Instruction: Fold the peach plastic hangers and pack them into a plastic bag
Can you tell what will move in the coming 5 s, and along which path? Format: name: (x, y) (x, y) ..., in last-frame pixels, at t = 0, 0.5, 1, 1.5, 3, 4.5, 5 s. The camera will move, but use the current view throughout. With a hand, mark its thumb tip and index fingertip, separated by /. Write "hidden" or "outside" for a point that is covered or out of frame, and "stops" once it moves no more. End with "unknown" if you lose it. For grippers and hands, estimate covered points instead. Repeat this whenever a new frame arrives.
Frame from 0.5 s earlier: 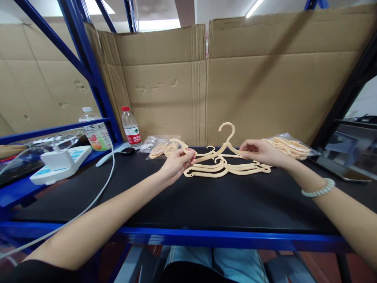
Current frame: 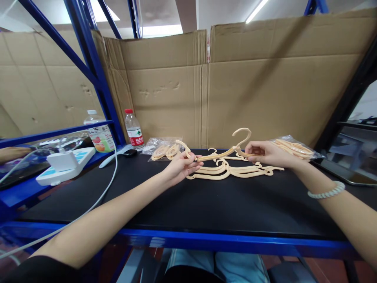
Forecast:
peach folding hanger: (235, 149) (234, 151) (235, 152) (228, 151) (224, 159) (229, 172) (229, 172)
left hand: (196, 157)/(192, 157) (197, 160)/(194, 159) (197, 161)/(192, 160) (193, 162)/(188, 156) (220, 210)/(234, 216) (213, 193)/(217, 187) (212, 191)/(215, 186)
right hand: (247, 161)/(248, 157) (245, 162)/(247, 158) (244, 163)/(247, 159) (239, 162)/(242, 159) (243, 172)/(244, 171) (253, 177)/(248, 178) (253, 176)/(247, 177)

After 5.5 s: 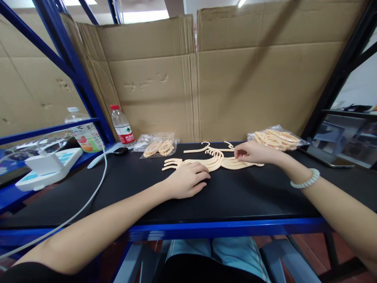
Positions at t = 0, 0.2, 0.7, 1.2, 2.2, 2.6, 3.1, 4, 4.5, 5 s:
peach hanger end piece: (230, 145) (230, 145) (230, 145) (230, 145) (230, 145) (230, 145) (230, 145) (230, 144) (194, 146) (185, 148)
left hand: (206, 184)/(210, 181) (207, 187)/(213, 189) (207, 187)/(214, 189) (208, 188)/(213, 189) (207, 188)/(213, 189) (208, 188)/(213, 189) (207, 188)/(213, 190) (207, 189)/(213, 190) (203, 162)/(202, 158) (198, 154)/(194, 158)
right hand: (242, 158)/(239, 160) (240, 153)/(241, 155) (243, 144)/(245, 145) (250, 140)/(256, 143) (255, 149)/(249, 151) (251, 146)/(249, 150) (240, 145)/(241, 147) (233, 147)/(233, 146) (204, 155)/(205, 151) (226, 134)/(229, 143)

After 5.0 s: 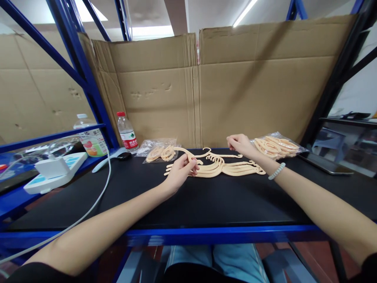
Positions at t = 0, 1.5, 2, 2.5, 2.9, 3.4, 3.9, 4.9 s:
peach folding hanger: (210, 153) (226, 139) (227, 143) (224, 147) (218, 147) (215, 138) (216, 153) (223, 174)
peach hanger end piece: (188, 154) (178, 141) (182, 144) (181, 145) (176, 145) (170, 153) hidden hidden
left hand: (200, 159)/(196, 163) (189, 150)/(186, 152) (190, 153)/(188, 153) (189, 154)/(185, 155) (185, 154)/(180, 156) (181, 153)/(180, 152) (213, 197)/(222, 197) (214, 200)/(220, 195)
right hand: (227, 140)/(230, 149) (240, 151)/(241, 151) (239, 153)/(241, 152) (236, 154)/(238, 153) (231, 156)/(232, 156) (229, 152)/(231, 153) (234, 164)/(239, 164) (249, 178)/(245, 176)

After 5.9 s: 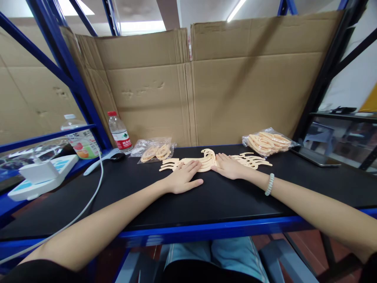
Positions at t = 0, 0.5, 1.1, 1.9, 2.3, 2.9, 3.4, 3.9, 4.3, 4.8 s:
peach folding hanger: (213, 165) (212, 162) (213, 158) stops
peach folding hanger: (212, 168) (211, 165) (212, 161) (213, 159) (213, 159) (213, 159) (213, 159) (213, 159) (213, 159) (212, 162)
stack of peach hangers: (213, 160) (212, 157) (212, 155) stops
right hand: (211, 166)/(215, 156) (209, 164)/(213, 156) (210, 159)/(214, 153) (229, 148)/(230, 150) (244, 143)/(247, 149) (249, 147)/(248, 146) (249, 151)/(249, 153) (246, 158)/(248, 158) (242, 162)/(245, 162) (246, 161)/(247, 162)

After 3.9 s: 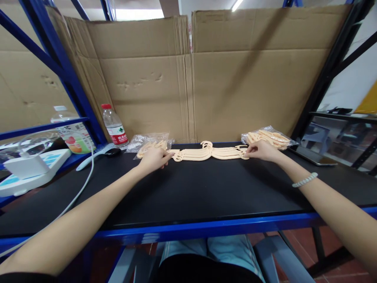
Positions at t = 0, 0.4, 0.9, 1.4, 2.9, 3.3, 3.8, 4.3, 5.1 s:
peach folding hanger: (211, 156) (211, 157) (210, 160) (211, 153) (208, 166) (204, 182) (200, 174) (206, 174) (206, 176)
left hand: (173, 155)/(166, 164) (178, 162)/(179, 161) (177, 160)/(178, 160) (184, 155)/(183, 153) (186, 155)/(183, 156) (203, 157)/(199, 161) (198, 153)/(196, 156) (200, 155)/(195, 156) (204, 163)/(200, 159)
right hand: (244, 156)/(247, 156) (240, 159)/(243, 159) (245, 159)/(246, 160) (241, 152)/(245, 153) (229, 154)/(225, 150) (208, 162)/(203, 157) (206, 164)/(204, 158) (207, 165)/(202, 159) (207, 164)/(198, 158)

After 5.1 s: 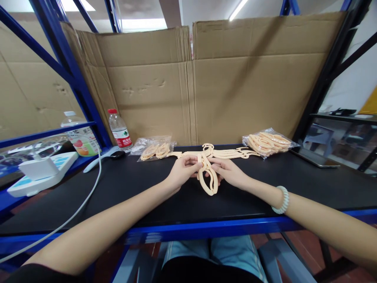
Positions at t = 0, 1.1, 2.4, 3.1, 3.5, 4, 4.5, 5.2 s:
left hand: (206, 164)/(202, 161) (195, 176)/(208, 175) (188, 168)/(199, 163) (186, 165)/(192, 160) (187, 164)/(189, 165) (189, 161)/(191, 160) (185, 160)/(190, 155) (183, 163)/(188, 156)
right hand: (209, 166)/(200, 160) (215, 172)/(206, 175) (219, 167)/(211, 165) (234, 160)/(232, 159) (233, 159)/(233, 160) (235, 154)/(234, 155) (236, 151)/(233, 152) (234, 151)/(232, 151)

